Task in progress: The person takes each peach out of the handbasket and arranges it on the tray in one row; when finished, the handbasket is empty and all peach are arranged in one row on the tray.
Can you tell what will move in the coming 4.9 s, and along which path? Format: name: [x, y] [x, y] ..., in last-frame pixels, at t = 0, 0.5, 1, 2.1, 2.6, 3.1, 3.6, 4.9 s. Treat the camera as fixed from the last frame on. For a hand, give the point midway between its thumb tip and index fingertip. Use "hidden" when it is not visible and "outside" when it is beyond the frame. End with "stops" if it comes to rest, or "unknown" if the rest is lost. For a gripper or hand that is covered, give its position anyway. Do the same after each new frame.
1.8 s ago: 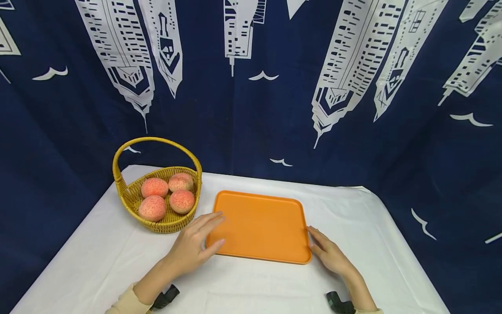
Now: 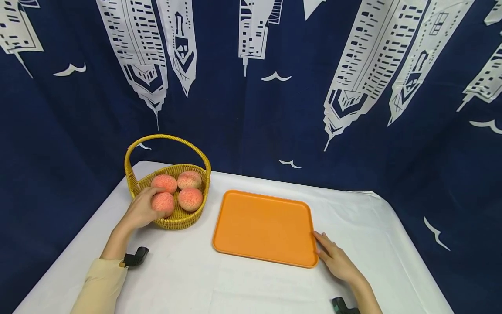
pink peach: [162, 204] [163, 203] [161, 199] [245, 200] [291, 217] [305, 222] stops
left hand: [170, 201] [171, 201] [169, 196] [254, 200] [302, 216] [317, 221] [317, 222] [205, 190]

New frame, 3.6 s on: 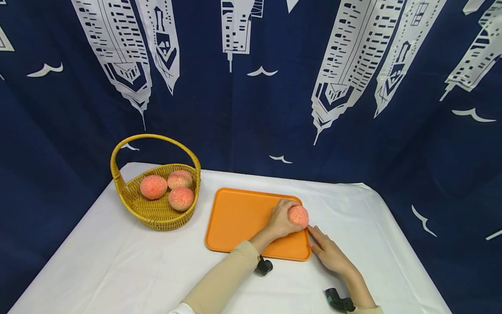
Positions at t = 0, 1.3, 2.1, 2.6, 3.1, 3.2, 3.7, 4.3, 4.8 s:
pink peach: [181, 199] [181, 199] [180, 200] [180, 199] [176, 198] [175, 197] [172, 190] [194, 191] [250, 206]
left hand: [308, 216] [194, 189] [184, 194] [186, 197] [181, 195] [179, 195] [178, 189] [201, 190] [258, 204]

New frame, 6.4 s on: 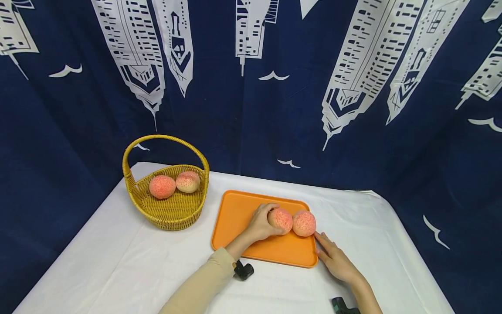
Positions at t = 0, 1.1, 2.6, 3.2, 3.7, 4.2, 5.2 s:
pink peach: [162, 187] [162, 187] [163, 187] [165, 188] [164, 187] [169, 181] [248, 208]
left hand: [289, 219] [283, 216] [167, 181] [169, 183] [168, 182] [173, 178] [254, 205]

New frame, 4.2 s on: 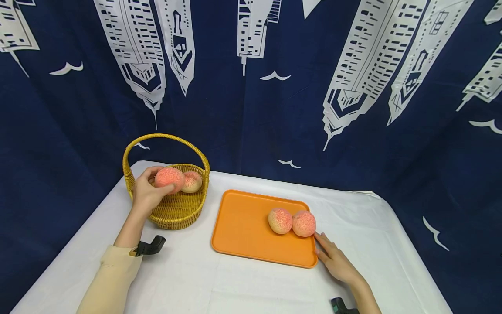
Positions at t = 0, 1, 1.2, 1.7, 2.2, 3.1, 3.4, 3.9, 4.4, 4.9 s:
pink peach: [169, 181] [248, 208] [253, 212] [256, 217] stops
left hand: [174, 177] [254, 205] [259, 209] [262, 212] [263, 212] [235, 188] [193, 169] [192, 172] [194, 177] [194, 179]

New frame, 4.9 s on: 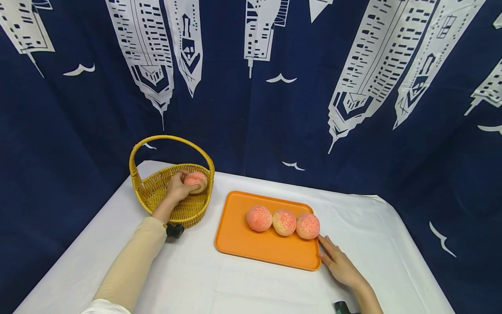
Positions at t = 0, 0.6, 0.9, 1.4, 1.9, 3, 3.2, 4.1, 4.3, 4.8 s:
pink peach: [195, 182] [196, 182] [193, 181] [191, 174] [214, 186] [232, 210] stops
left hand: [199, 179] [200, 181] [197, 178] [196, 172] [219, 186] [238, 208] stops

